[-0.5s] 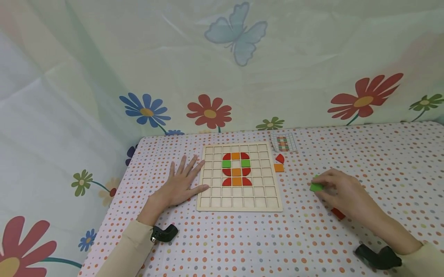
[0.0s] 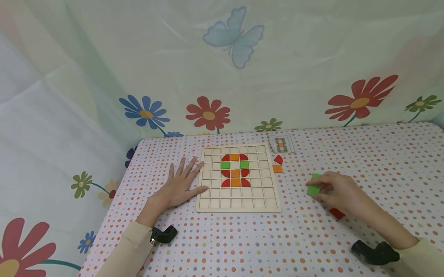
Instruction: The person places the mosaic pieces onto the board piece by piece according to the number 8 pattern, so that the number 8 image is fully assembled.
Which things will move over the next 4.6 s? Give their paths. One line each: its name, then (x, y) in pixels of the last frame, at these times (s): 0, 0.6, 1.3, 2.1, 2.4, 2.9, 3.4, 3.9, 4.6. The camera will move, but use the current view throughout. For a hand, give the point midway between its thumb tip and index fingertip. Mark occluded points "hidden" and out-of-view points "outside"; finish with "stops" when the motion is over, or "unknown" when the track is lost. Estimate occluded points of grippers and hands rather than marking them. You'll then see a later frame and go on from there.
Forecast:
green square tile: (313, 190) (287, 186) (248, 190) stops
right hand: (321, 192) (293, 188) (254, 189) (253, 191) (253, 192) (254, 192) (293, 180) (324, 180) (329, 179)

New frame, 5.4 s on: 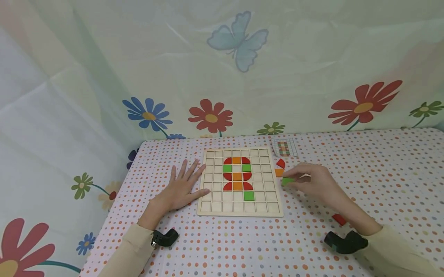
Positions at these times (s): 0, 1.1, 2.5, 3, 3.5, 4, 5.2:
green square tile: (287, 181) (227, 196) stops
red quarter-circle tile: (339, 219) (339, 219) (339, 219) (341, 218) (342, 217) (342, 216) (283, 200)
right hand: (295, 181) (234, 194) (250, 205) (297, 204) (346, 217) (348, 218) (288, 204)

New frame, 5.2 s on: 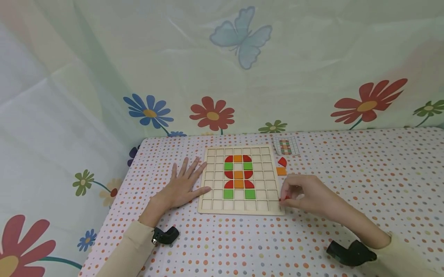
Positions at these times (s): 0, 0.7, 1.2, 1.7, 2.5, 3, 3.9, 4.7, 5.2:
red quarter-circle tile: (284, 199) (251, 203) stops
orange square tile: (282, 171) (282, 171) (282, 171) (282, 171) (282, 171) (283, 173) (268, 180) (239, 203) (239, 204)
right hand: (290, 203) (256, 201) (255, 204) (259, 206) (285, 173) (288, 174) (274, 181) (243, 206) (244, 206)

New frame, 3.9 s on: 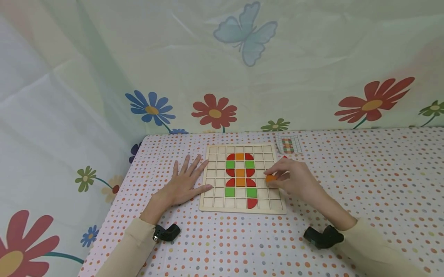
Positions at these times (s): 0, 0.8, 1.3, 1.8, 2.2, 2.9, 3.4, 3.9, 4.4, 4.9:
orange square tile: (271, 178) (241, 202) stops
red quarter-circle tile: (285, 160) (285, 160) (285, 160) (285, 160) (285, 160) (285, 160) (285, 161) (291, 161) (266, 170) (242, 186)
right hand: (277, 180) (245, 204) (245, 204) (245, 204) (245, 207) (284, 165) (294, 162) (295, 165) (269, 177) (246, 194)

